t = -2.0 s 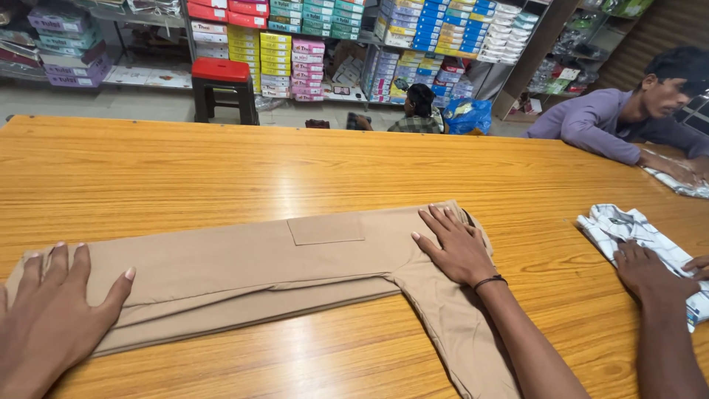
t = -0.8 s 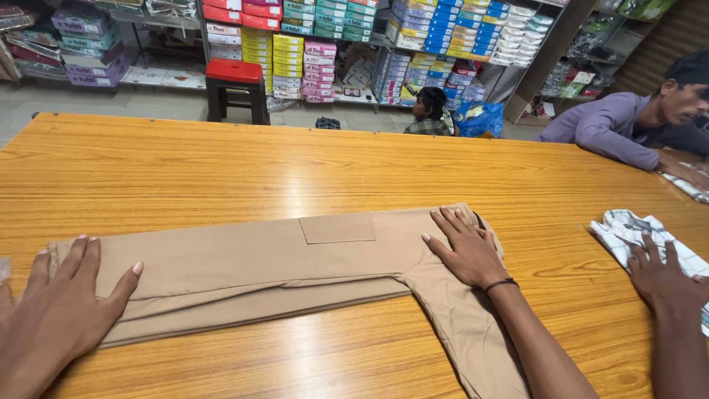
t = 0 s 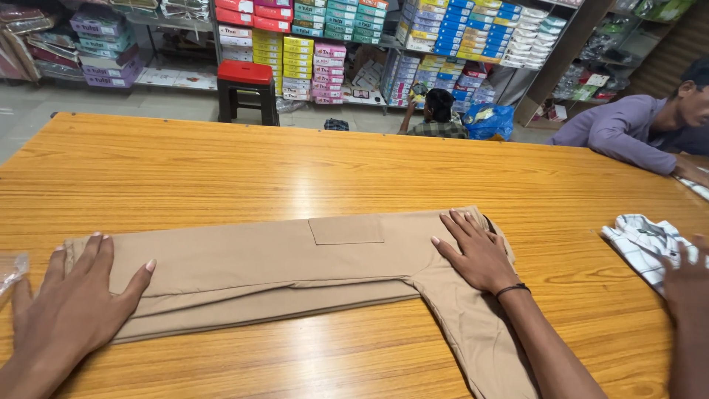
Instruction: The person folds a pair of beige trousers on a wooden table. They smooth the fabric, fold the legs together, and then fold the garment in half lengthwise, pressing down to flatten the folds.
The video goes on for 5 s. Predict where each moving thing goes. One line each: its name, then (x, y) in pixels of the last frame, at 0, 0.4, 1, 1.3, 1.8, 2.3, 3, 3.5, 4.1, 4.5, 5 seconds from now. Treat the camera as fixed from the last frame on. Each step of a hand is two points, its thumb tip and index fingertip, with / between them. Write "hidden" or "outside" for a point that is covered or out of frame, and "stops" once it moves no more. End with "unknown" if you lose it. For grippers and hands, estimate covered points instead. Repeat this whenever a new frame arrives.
left hand: (145, 275)/(99, 244) (145, 275)/(100, 244) (144, 278)/(101, 243) (142, 277)/(100, 244) (169, 270)/(143, 229) (219, 302)/(232, 273) (189, 291)/(210, 277) (184, 306)/(199, 294) (169, 277)/(158, 241) (163, 274)/(131, 231) (160, 277)/(121, 233)
right hand: (436, 245)/(444, 216) (436, 245)/(444, 216) (436, 246)/(452, 215) (438, 243)/(463, 212) (430, 238)/(448, 205) (384, 285)/(376, 245) (390, 284)/(381, 273) (393, 287)/(381, 277) (409, 264)/(399, 252) (422, 251)/(430, 219) (435, 237)/(453, 209)

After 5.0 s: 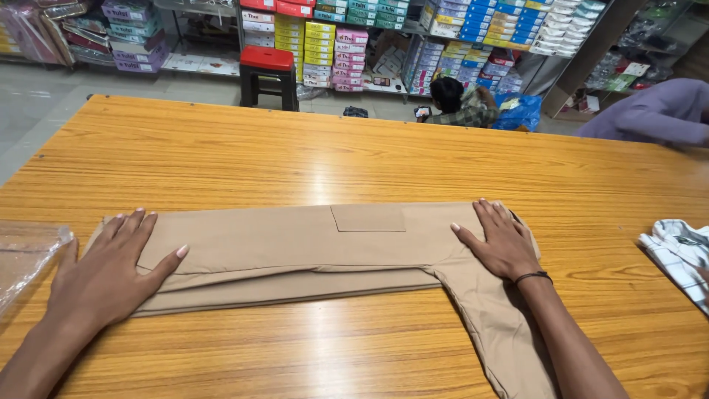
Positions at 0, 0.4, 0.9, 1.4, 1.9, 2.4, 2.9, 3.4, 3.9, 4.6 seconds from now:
left hand: (182, 259)/(145, 215) (180, 259)/(139, 217) (178, 253)/(126, 214) (230, 275)/(231, 229) (211, 267)/(214, 226) (135, 247)/(127, 216) (187, 248)/(180, 213) (192, 245)/(166, 215) (180, 246)/(154, 212) (148, 321)/(122, 273)
right hand: (456, 230)/(476, 201) (459, 228)/(494, 204) (459, 230)/(499, 208) (401, 253)/(399, 219) (446, 237)/(446, 210) (462, 235)/(466, 211) (465, 233)/(468, 209) (464, 234)/(469, 209) (465, 232)/(468, 207) (487, 302)/(493, 264)

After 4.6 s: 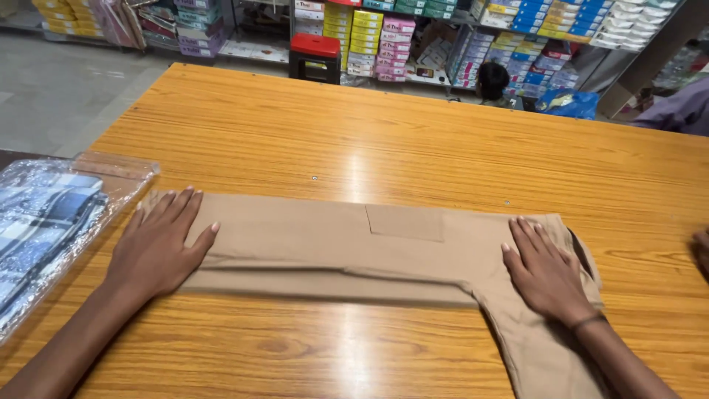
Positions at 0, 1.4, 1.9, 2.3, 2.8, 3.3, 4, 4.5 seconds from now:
left hand: (214, 227)/(195, 189) (243, 173)/(231, 146) (232, 158)/(221, 176) (268, 191)/(260, 156) (266, 192)/(256, 162) (266, 192)/(254, 162) (264, 191)/(254, 158) (303, 227)/(318, 193)
right hand: (507, 251)/(517, 219) (485, 193)/(495, 172) (485, 180)/(500, 158) (457, 198)/(461, 176) (487, 192)/(501, 169) (497, 187)/(517, 167) (516, 190)/(533, 170) (457, 203)/(460, 169)

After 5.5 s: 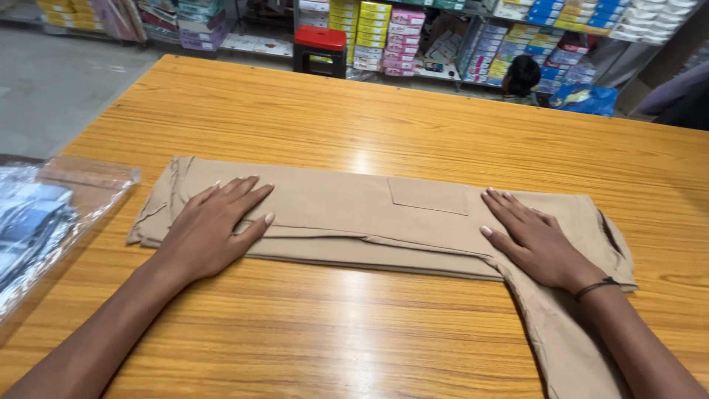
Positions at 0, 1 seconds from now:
left hand: (269, 217)/(264, 184) (215, 189)/(189, 160)

